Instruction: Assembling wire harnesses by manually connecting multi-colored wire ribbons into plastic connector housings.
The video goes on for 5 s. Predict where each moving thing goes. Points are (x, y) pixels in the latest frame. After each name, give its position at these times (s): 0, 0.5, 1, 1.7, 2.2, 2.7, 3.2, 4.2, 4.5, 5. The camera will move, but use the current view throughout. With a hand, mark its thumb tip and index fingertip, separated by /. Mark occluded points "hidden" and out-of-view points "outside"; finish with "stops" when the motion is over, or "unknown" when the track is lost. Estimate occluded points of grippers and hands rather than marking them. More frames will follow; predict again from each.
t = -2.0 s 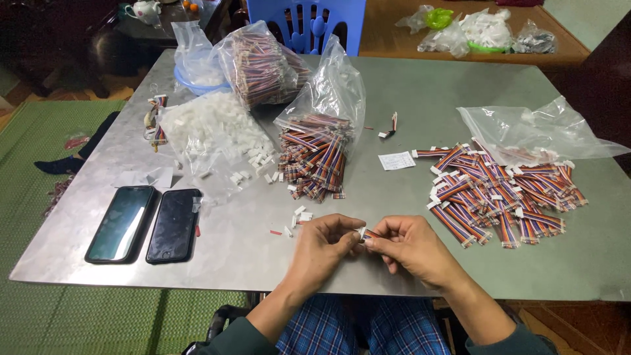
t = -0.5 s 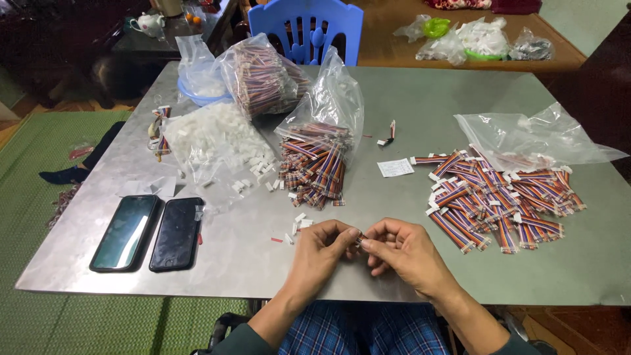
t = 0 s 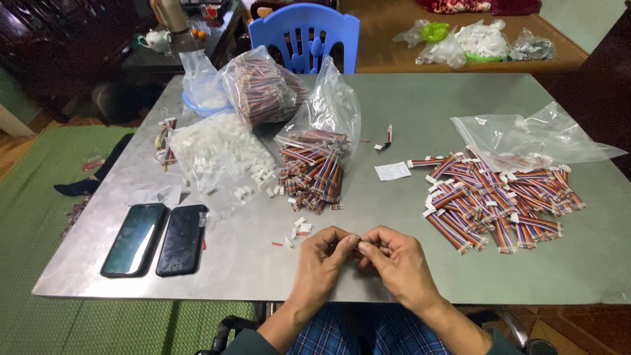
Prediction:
multi-colored wire ribbon: (362, 242) (364, 242) (361, 238) (429, 215) (430, 218) stops
white connector housing: (356, 239) (357, 238) (354, 233) (416, 202) stops
multi-colored wire ribbon: hidden hidden hidden hidden (332, 197) (372, 235) (384, 256) (364, 253) (389, 255) (381, 250)
left hand: (356, 238)/(356, 249) (353, 230)/(351, 250) (351, 227)/(349, 247) (329, 180)/(312, 170) (334, 209)/(320, 193) (367, 254)/(345, 246) (384, 278)/(363, 263) (360, 248)/(358, 255) (309, 248)/(284, 240) (326, 237)/(327, 228)
right hand: (360, 246)/(359, 252) (356, 249)/(358, 249) (357, 243)/(358, 253) (400, 230)/(409, 211) (403, 226)/(409, 214) (363, 257)/(359, 251) (375, 246)/(389, 260) (362, 257)/(363, 267) (376, 246)/(374, 250) (370, 245)/(375, 255)

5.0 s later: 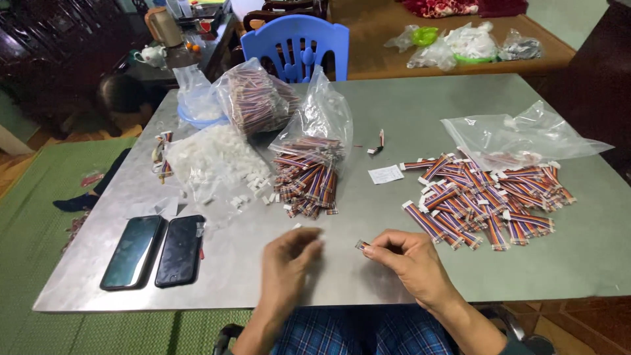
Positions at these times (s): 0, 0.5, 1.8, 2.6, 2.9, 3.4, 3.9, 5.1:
multi-colored wire ribbon: (376, 253) (369, 253) (372, 257) (370, 261) (370, 257) (369, 258) (366, 256) (363, 251)
white connector housing: (320, 237) (353, 246) (358, 252) (359, 254) (358, 251) (359, 253) (354, 252) (356, 248)
left hand: (321, 243)/(323, 234) (350, 243)/(356, 237) (357, 250)/(361, 245) (353, 256)/(361, 247) (354, 254)/(361, 245) (356, 254)/(362, 246) (352, 252)/(357, 245) (353, 243)/(356, 258)
right hand: (365, 249)/(370, 259) (363, 253)/(361, 261) (365, 255)/(371, 268) (362, 259)/(370, 268) (363, 265)/(369, 271) (365, 260)/(369, 267) (362, 256)/(362, 263) (361, 256)/(361, 260)

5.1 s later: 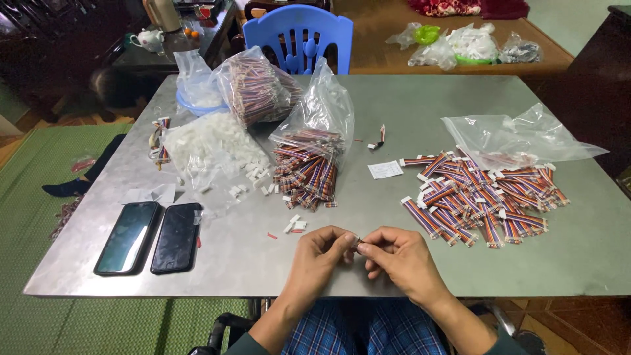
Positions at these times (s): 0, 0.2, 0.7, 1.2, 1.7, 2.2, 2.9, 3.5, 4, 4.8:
multi-colored wire ribbon: (363, 243) (362, 243) (362, 245) (363, 245) (361, 243) (407, 221) (418, 221) (420, 229) stops
white connector housing: (356, 239) (355, 241) (355, 241) (356, 241) (374, 225) (390, 212) (402, 209) (398, 213) stops
multi-colored wire ribbon: hidden hidden hidden hidden hidden hidden (329, 191) (369, 239) (366, 262) (358, 248)
left hand: (353, 235)/(356, 249) (352, 235)/(354, 247) (357, 240)/(358, 253) (354, 234)/(352, 252) (351, 233)/(352, 249) (333, 201)/(319, 190) (332, 212)/(314, 199) (365, 263)/(343, 247) (363, 246)/(360, 242) (356, 242)/(348, 252)
right hand: (359, 247)/(360, 251) (359, 247)/(360, 251) (361, 247)/(358, 253) (354, 250)/(358, 255) (354, 249)/(358, 255) (392, 220)/(392, 222) (398, 214)/(402, 206) (360, 246)/(364, 255) (357, 250)/(370, 270) (352, 255)/(347, 261)

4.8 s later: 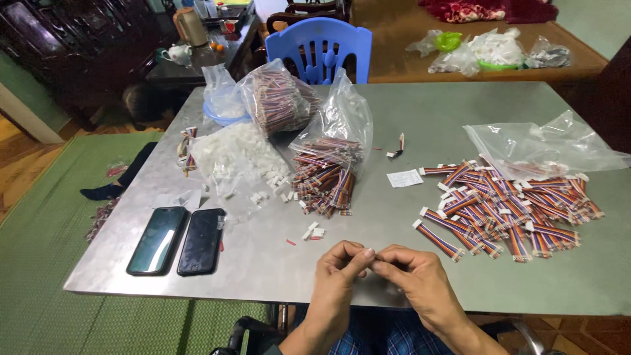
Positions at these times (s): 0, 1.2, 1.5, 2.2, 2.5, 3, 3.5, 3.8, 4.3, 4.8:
white connector housing: hidden (364, 244) (367, 246) (370, 250) (373, 252) (374, 254) (372, 253) (373, 253) (374, 247) hidden
left hand: (373, 252)/(365, 262) (363, 244)/(365, 241) (364, 245)/(368, 240) (368, 249)/(371, 244) (371, 252)/(375, 246) (369, 257)/(375, 248) (369, 255)/(373, 246) (371, 257)/(375, 248) (368, 246)/(376, 241) (373, 250)/(374, 260)
right hand: (369, 264)/(364, 270) (377, 253)/(373, 257) (377, 255)/(375, 261) (381, 255)/(380, 264) (381, 256)/(384, 269) (379, 261)/(386, 270) (375, 261)/(380, 268) (377, 262)/(379, 268) (379, 255)/(381, 259) (378, 257)/(376, 263)

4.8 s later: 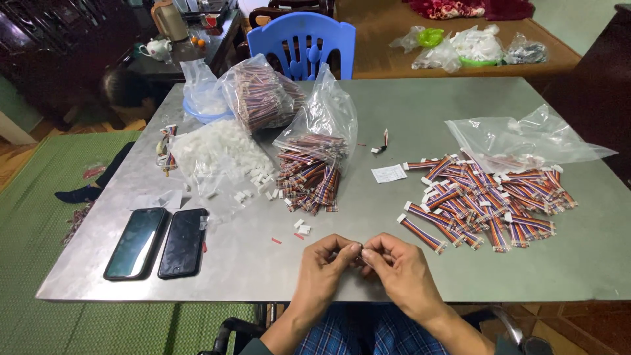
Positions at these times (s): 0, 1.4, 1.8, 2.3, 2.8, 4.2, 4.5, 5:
multi-colored wire ribbon: (362, 249) (377, 245) (378, 242) (398, 231) (423, 230) stops
white connector housing: hidden (364, 237) (366, 235) (379, 223) (400, 216) stops
multi-colored wire ribbon: hidden hidden (326, 170) (345, 230) (366, 236) (369, 278) (358, 258) (370, 252)
left hand: (357, 246)/(359, 256) (344, 193)/(320, 179) (315, 179)/(318, 179) (341, 249)/(329, 233) (361, 256)/(346, 240) (363, 254)/(359, 256) (357, 247)/(354, 255) (353, 245)/(344, 243)
right hand: (363, 253)/(361, 259) (363, 244)/(367, 253) (367, 243)/(368, 249) (385, 229)/(382, 225) (358, 256)/(356, 255) (357, 267)/(372, 279) (354, 263)/(368, 274) (362, 250)/(361, 256)

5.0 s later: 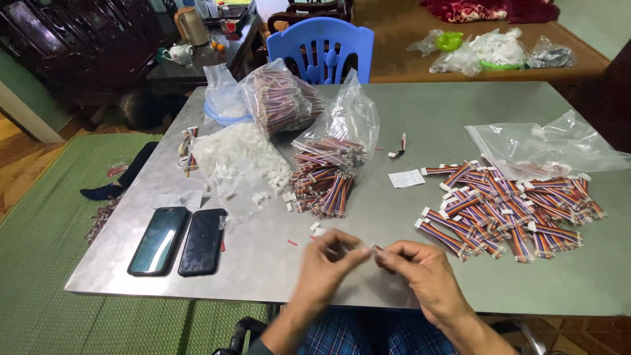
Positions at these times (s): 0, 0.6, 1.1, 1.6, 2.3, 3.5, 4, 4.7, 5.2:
white connector housing: hidden hidden hidden (366, 246) (373, 252) (379, 257) (381, 260) (379, 255) (377, 254)
left hand: (370, 251)/(361, 248) (313, 225)/(315, 216) (322, 224)/(318, 224) (364, 247)/(365, 242) (371, 253)/(375, 246) (376, 258)/(380, 251) (377, 261)/(381, 252) (377, 258)/(380, 250) (372, 258)/(378, 250)
right hand: (378, 256)/(377, 262) (384, 252)/(383, 260) (382, 254)/(381, 262) (384, 255)/(378, 257) (383, 259)/(380, 265) (384, 261)/(389, 271) (386, 264)/(393, 274) (386, 266)/(392, 273) (380, 264)/(382, 270)

